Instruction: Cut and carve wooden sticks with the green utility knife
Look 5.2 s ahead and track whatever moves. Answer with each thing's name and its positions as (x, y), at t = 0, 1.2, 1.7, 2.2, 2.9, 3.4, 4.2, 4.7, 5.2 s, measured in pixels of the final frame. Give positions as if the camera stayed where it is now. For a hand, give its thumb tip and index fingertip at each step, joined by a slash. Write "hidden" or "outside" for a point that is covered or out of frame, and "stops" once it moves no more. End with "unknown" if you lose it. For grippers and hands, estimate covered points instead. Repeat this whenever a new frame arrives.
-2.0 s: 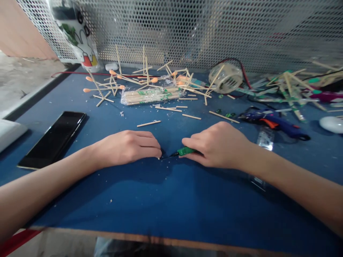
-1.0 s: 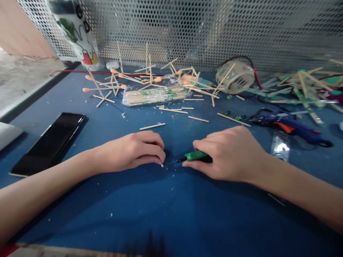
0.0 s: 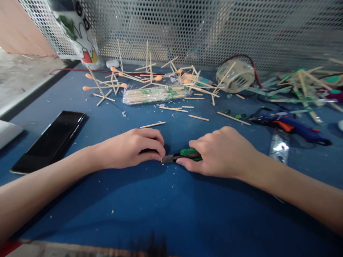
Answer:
green utility knife: (190, 153) (202, 158) (243, 152) stops
short wooden stick: (162, 162) (161, 165) (155, 148) (155, 138) (157, 138) (159, 136) (153, 140) stops
short wooden stick: (199, 118) (199, 118) (194, 117) (166, 111) (161, 133) (162, 143) (156, 141) stops
left hand: (161, 155)/(162, 161) (162, 163)/(163, 164) (162, 146)/(168, 141) (158, 139)/(157, 130) (155, 127)/(156, 127) (152, 122)/(153, 124) (159, 138)/(157, 135) (160, 142)/(157, 139) (160, 142)/(157, 138)
right hand: (178, 158)/(202, 156) (192, 166)/(213, 156) (197, 118)/(202, 117) (175, 118)/(167, 111) (168, 134)/(159, 133) (165, 143)/(152, 142) (162, 132)/(156, 129) (160, 137)/(154, 133) (161, 136)/(153, 132)

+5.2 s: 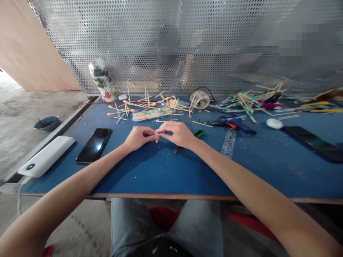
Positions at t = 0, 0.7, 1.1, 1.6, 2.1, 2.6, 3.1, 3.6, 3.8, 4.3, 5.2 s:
green utility knife: (196, 136) (196, 136) (196, 136) (196, 136) (196, 136) (196, 136) (196, 136) (196, 136) (184, 141) (185, 138) (180, 140)
short wooden stick: (156, 138) (156, 139) (157, 139) (156, 139) (156, 138) (156, 135) (155, 135) (156, 152) (161, 154) stops
short wooden stick: (158, 138) (157, 139) (158, 139) (157, 139) (158, 138) (156, 133) (156, 133) (157, 151) (161, 154) stops
left hand: (159, 138)/(157, 138) (160, 137)/(157, 137) (161, 137)/(158, 138) (160, 138)/(156, 138) (160, 138)/(156, 139) (160, 140)/(153, 138) (159, 140)/(154, 129) (155, 155)/(155, 152) (159, 156)/(159, 157) (161, 152)/(163, 153) (158, 151)/(162, 154)
right hand: (159, 134)/(155, 133) (159, 133)/(156, 132) (158, 134)/(157, 134) (157, 134)/(157, 134) (157, 135)/(156, 135) (157, 136)/(156, 136) (157, 136)/(157, 136) (161, 152)/(164, 151) (180, 150)/(178, 143) (183, 145)/(181, 140) (178, 149)/(175, 140)

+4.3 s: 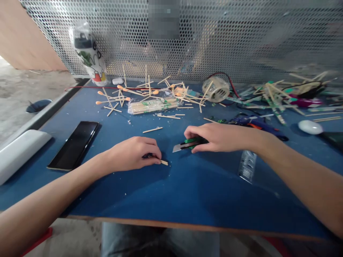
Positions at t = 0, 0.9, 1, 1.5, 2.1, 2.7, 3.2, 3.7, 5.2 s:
green utility knife: (194, 142) (187, 145) (186, 145) (186, 146) (187, 146) (180, 157) (179, 154) stops
right hand: (190, 151)/(188, 143) (183, 155)/(180, 143) (183, 155)/(180, 143) (183, 155)/(179, 143) (186, 146)/(181, 145) (179, 165)/(184, 156) (177, 166)/(179, 153) stops

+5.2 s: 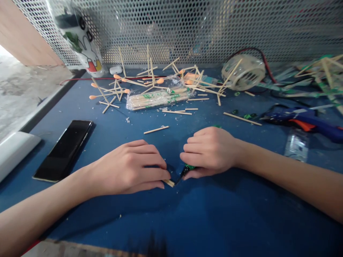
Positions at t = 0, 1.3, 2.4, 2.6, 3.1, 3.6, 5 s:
green utility knife: (189, 168) (185, 171) (189, 170) (187, 171) (186, 172) (190, 177) (194, 218)
short wooden stick: (168, 183) (172, 184) (169, 184) (167, 184) (166, 183) (166, 185) (165, 209)
short wooden stick: (170, 181) (173, 183) (172, 165) stops
left hand: (163, 182)/(169, 178) (165, 179)/(160, 186) (166, 178)/(167, 182) (165, 177)/(167, 183) (164, 179)/(167, 184) (165, 179)/(167, 182) (167, 199)/(170, 207)
right hand: (184, 180)/(190, 160) (183, 179)/(191, 161) (184, 182)/(195, 162) (180, 182)/(193, 164) (179, 182)/(194, 168) (184, 188)/(198, 170) (203, 220)/(206, 222)

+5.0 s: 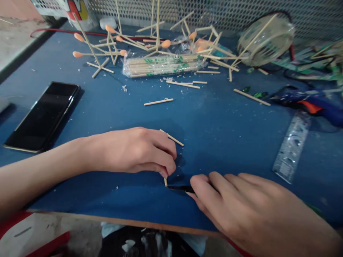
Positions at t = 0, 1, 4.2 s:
green utility knife: (193, 190) hidden (208, 176)
short wooden stick: (166, 181) (167, 181) (178, 177)
left hand: (169, 171)/(171, 179) (169, 172)/(171, 175) (182, 169)/(171, 175)

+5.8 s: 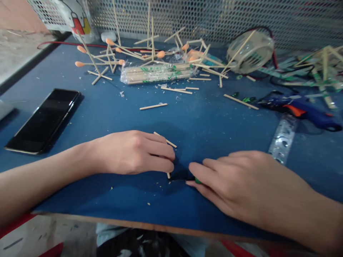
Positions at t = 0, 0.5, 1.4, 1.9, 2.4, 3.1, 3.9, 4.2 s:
green utility knife: (197, 181) (199, 171) (201, 167) (202, 171) (200, 174) (201, 168) (201, 171) hidden
short wooden stick: (168, 175) (168, 171) (172, 169) stops
left hand: (165, 165)/(169, 178) (166, 164)/(161, 171) (170, 165)/(172, 165) (168, 164)/(173, 164) (160, 169)/(175, 167) (169, 166)/(180, 162) stops
right hand: (200, 178)/(207, 181) (197, 167)/(208, 168) (197, 166)/(204, 162) (199, 166)/(209, 168) (202, 172)/(212, 177) (198, 165)/(208, 164) (201, 167)/(211, 171) unknown

